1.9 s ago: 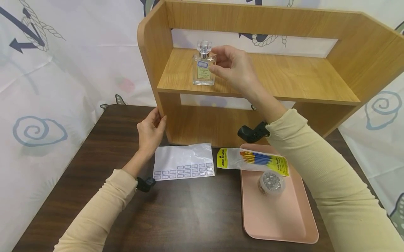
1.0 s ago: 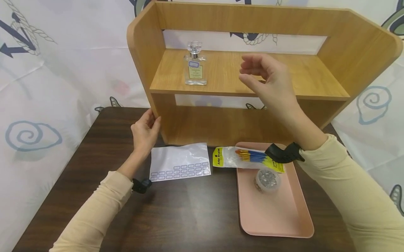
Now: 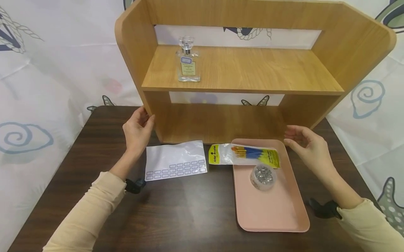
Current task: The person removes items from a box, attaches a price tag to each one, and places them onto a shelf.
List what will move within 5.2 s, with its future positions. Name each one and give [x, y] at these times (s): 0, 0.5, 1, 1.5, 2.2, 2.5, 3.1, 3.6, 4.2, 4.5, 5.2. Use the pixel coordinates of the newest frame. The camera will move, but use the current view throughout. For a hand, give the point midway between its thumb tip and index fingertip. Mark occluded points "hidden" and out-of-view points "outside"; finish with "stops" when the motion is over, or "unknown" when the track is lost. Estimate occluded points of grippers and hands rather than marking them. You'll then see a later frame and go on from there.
left hand: [147, 111] [141, 115] [152, 135] [198, 158] [236, 170] [244, 171] [254, 171] [258, 173] stops
right hand: [280, 134] [286, 149] [285, 154] [284, 158] stops

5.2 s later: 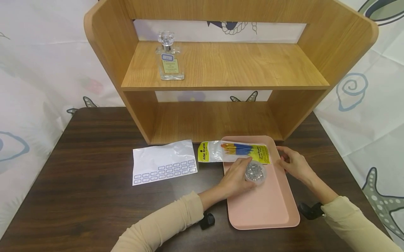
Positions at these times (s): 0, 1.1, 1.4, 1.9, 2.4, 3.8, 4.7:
round clear container of metal pins: [255, 173] [256, 173] [255, 173] [255, 173] [256, 174] [229, 174] [201, 186]
left hand: [248, 170] [249, 172] [249, 173] [249, 173] [250, 172] [224, 172] [195, 184]

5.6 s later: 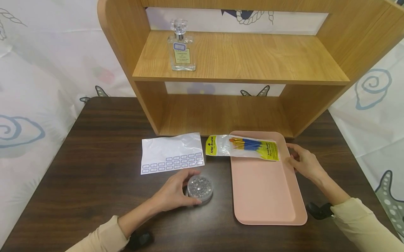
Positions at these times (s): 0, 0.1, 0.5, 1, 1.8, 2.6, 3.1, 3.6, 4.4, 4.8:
left hand: [195, 186] [194, 187] [194, 189] [193, 190] [183, 172] [138, 147] [140, 149] stops
right hand: [281, 151] [282, 151] [282, 151] [281, 151] [281, 151] [281, 152] [281, 152] [280, 152] [228, 135] [201, 142]

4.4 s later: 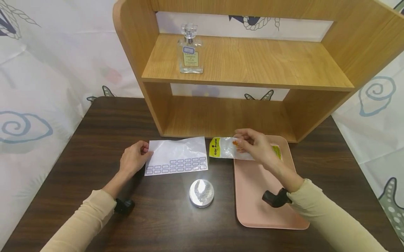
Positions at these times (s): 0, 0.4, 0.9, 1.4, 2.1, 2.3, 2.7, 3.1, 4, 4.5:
white sheet of blue-bordered price labels: [177, 156] [177, 155] [177, 155] [179, 154] [180, 152] [180, 151] [183, 140] [187, 132] [199, 135] [199, 138]
small blue-bordered price sticker: [173, 162] [173, 162] [172, 162] [174, 161] [176, 158] [176, 157] [181, 146] [185, 138] [199, 141] [200, 144]
left hand: [144, 150] [144, 150] [144, 149] [145, 149] [146, 146] [147, 144] [148, 138] [151, 134] [165, 138] [166, 140]
right hand: [232, 137] [205, 144] [201, 146] [202, 148] [204, 145] [205, 143] [200, 141] [192, 145] stops

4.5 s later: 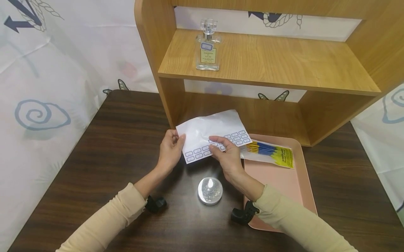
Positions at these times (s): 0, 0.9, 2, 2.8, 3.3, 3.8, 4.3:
white sheet of blue-bordered price labels: [211, 136] [212, 138] [213, 139] [213, 140] [216, 138] [215, 138] [194, 141]
small blue-bordered price sticker: [212, 142] [213, 143] [213, 144] [213, 145] [214, 143] [215, 143] [222, 146]
left hand: [178, 136] [179, 138] [181, 139] [181, 139] [182, 139] [181, 140] [161, 139]
right hand: [204, 142] [205, 145] [206, 145] [207, 145] [208, 145] [209, 144] [218, 146]

